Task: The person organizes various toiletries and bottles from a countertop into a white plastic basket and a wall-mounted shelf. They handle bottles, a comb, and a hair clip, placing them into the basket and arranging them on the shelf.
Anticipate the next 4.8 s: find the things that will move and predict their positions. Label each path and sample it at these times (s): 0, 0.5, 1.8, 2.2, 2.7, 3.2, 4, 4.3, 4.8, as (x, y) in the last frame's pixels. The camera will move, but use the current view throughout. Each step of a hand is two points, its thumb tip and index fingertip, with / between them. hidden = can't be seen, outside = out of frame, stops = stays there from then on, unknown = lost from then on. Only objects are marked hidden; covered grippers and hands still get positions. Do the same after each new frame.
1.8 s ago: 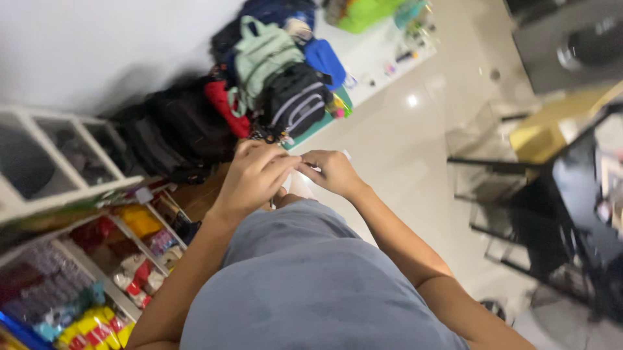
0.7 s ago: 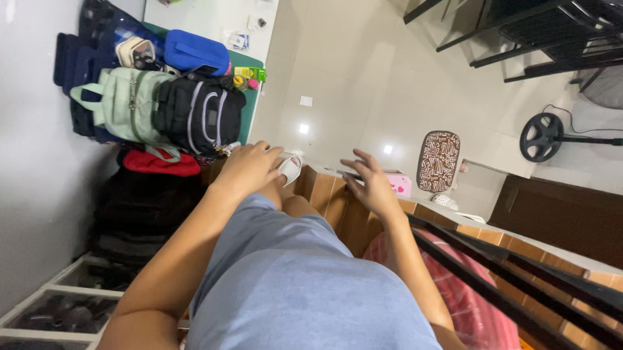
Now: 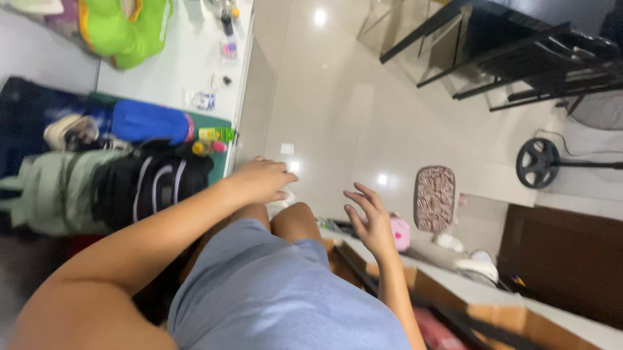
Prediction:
left hand: (283, 198)/(293, 179) (203, 135)/(200, 119) outside outside outside outside outside outside outside
right hand: (347, 207)/(347, 193) (267, 104)/(256, 92) outside outside outside outside outside outside outside

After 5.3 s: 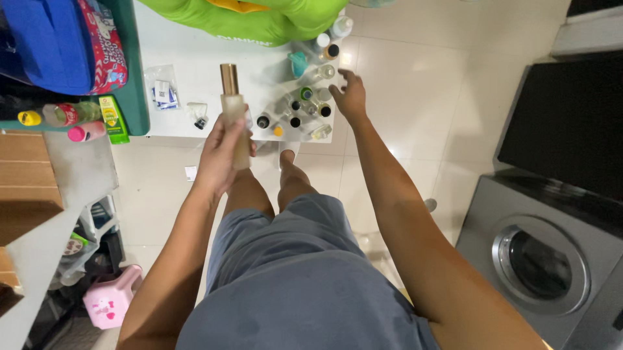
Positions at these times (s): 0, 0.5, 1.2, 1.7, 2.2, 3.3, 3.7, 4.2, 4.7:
tall frosted perfume bottle with gold cap: (234, 114) (218, 126) (245, 120) (266, 107) (261, 94) (262, 101) (259, 89) (219, 94) (209, 101)
yellowish perfume bottle with black cap: (322, 111) (322, 111) (326, 110) (319, 129) (275, 122) (266, 131) (256, 122) (216, 120) (208, 129)
round clear glass perfume bottle: (320, 132) (320, 132) (320, 132) (320, 132) (320, 132) (301, 137) (291, 124) (256, 114) (248, 120)
left hand: (241, 120)/(247, 105) (224, 133)/(216, 119) (253, 129)/(241, 112) (276, 136)/(282, 122) (286, 141)/(271, 114) (285, 147)/(275, 132) (273, 134)/(273, 122) (239, 126)/(235, 110) (230, 132)/(226, 111)
right hand: (330, 89)/(340, 72) (328, 77)/(333, 61) (323, 114)/(326, 102) (324, 127)/(326, 121) (296, 124)/(294, 108) (300, 138)/(300, 130) (289, 127)/(285, 97) (295, 134)/(287, 115) (289, 117)/(290, 116)

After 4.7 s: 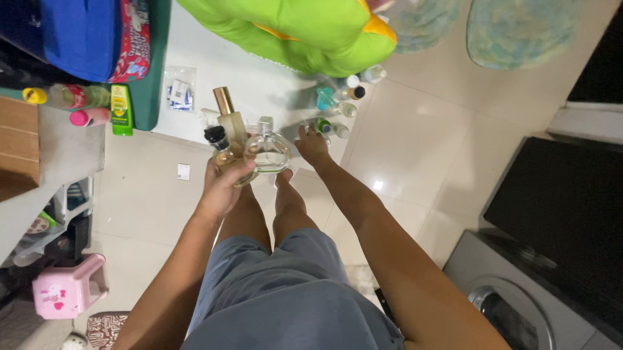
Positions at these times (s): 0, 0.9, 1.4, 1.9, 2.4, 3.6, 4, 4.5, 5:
tall frosted perfume bottle with gold cap: (231, 122) (203, 130) (121, 166) outside outside outside hidden hidden hidden
yellowish perfume bottle with black cap: (224, 151) (203, 160) (127, 194) outside outside outside outside hidden hidden
round clear glass perfume bottle: (267, 150) (243, 151) (163, 178) outside outside outside outside hidden hidden
wide clear perfume bottle with black cap: hidden (291, 125) (243, 110) (4, 246) outside hidden hidden hidden hidden
slim clear perfume bottle with black cap: hidden hidden (253, 135) (51, 276) outside outside hidden hidden hidden
left hand: (250, 164)/(249, 141) (229, 168)/(229, 149) (155, 196)/(151, 181) outside outside outside outside unknown
right hand: (301, 145)/(302, 144) (289, 130)/(286, 117) (243, 123)/(246, 96) (11, 268)/(0, 213) outside unknown

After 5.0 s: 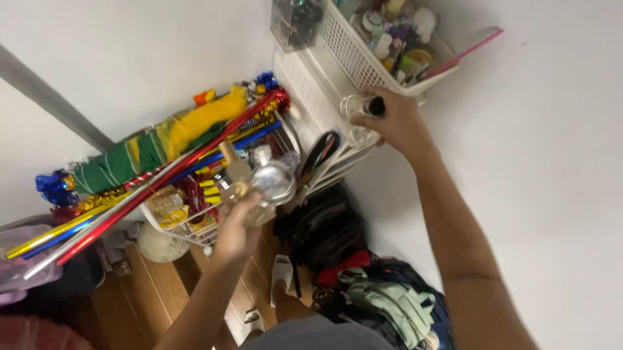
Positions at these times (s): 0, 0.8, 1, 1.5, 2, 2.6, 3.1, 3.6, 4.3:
tall frosted perfume bottle with gold cap: (237, 167) (276, 67) (287, 58) (308, 66) (307, 61) (320, 17) stops
yellowish perfume bottle with black cap: (234, 191) (295, 84) (307, 74) (322, 82) (318, 77) (298, 57) (281, 62) (296, 44) (293, 39)
round clear glass perfume bottle: (272, 181) (322, 79) (335, 70) (343, 73) stops
wide clear perfume bottle with black cap: (360, 106) (353, 82) (355, 76) stops
slim clear perfume bottle with black cap: (363, 134) (360, 109) (358, 106) hidden hidden hidden hidden hidden hidden
left hand: (258, 196)/(257, 180) (314, 93)/(305, 88) (326, 82)/(314, 73) (332, 97)/(320, 82) (330, 92)/(321, 76) (312, 73)/(306, 46) (298, 81)/(291, 67) (308, 65)/(307, 51) (312, 56)/(303, 44)
right hand: (353, 121)/(362, 92) (343, 90)/(363, 65) (345, 85)/(364, 57) (348, 89)/(358, 57) (342, 77)/(356, 54) (315, 2)/outside outside (321, 1)/outside (322, 17)/outside

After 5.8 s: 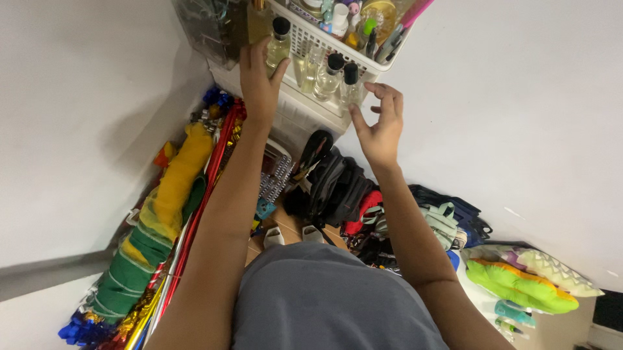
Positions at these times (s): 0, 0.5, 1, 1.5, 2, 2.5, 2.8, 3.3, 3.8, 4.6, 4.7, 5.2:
round clear glass perfume bottle: (308, 68) (303, 67) (289, 61) (290, 56) (290, 56) (290, 56) (290, 56) (290, 56) hidden hidden hidden hidden
wide clear perfume bottle with black cap: (329, 76) (329, 76) (329, 76) (318, 72) (310, 62) (309, 62) (310, 60) (310, 60) hidden hidden hidden hidden
slim clear perfume bottle with black cap: (349, 86) (352, 87) (352, 89) (358, 90) (337, 81) (331, 74) (332, 73) (347, 76) hidden hidden hidden hidden
left hand: (289, 58)/(269, 37) (302, 81)/(294, 70) (295, 78)/(277, 55) (323, 89)/(311, 60) (307, 85)/(300, 61) (314, 91)/(306, 72) (323, 90)/(315, 77) (373, 167)/(380, 162) (457, 297)/(467, 282) outside outside outside
right hand: (353, 108)/(369, 85) (344, 105)/(369, 85) (345, 105)/(368, 81) (349, 106)/(374, 81) (320, 98)/(353, 70) (319, 96)/(345, 68) (322, 96)/(343, 67) (386, 166)/(398, 151) (479, 289)/(492, 279) outside outside outside

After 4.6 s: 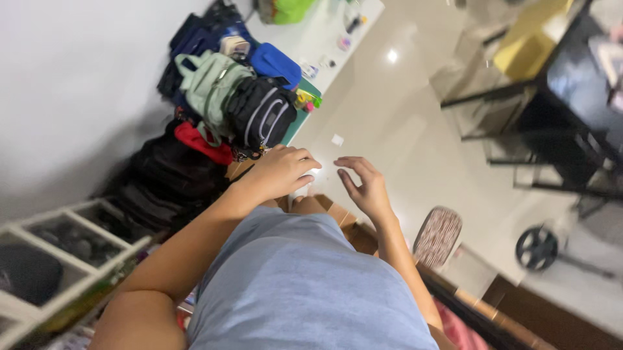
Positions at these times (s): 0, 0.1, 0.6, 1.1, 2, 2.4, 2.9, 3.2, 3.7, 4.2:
left hand: (312, 179)/(317, 169) (314, 176)/(318, 167) (354, 162)/(357, 143) (400, 144)/(405, 135) (383, 42)/(384, 32) (404, 16)/(401, 8) outside outside outside outside
right hand: (339, 172)/(337, 163) (352, 172)/(351, 162) (413, 161)/(415, 152) (437, 155)/(440, 148) (429, 30)/(428, 23) outside outside outside outside outside

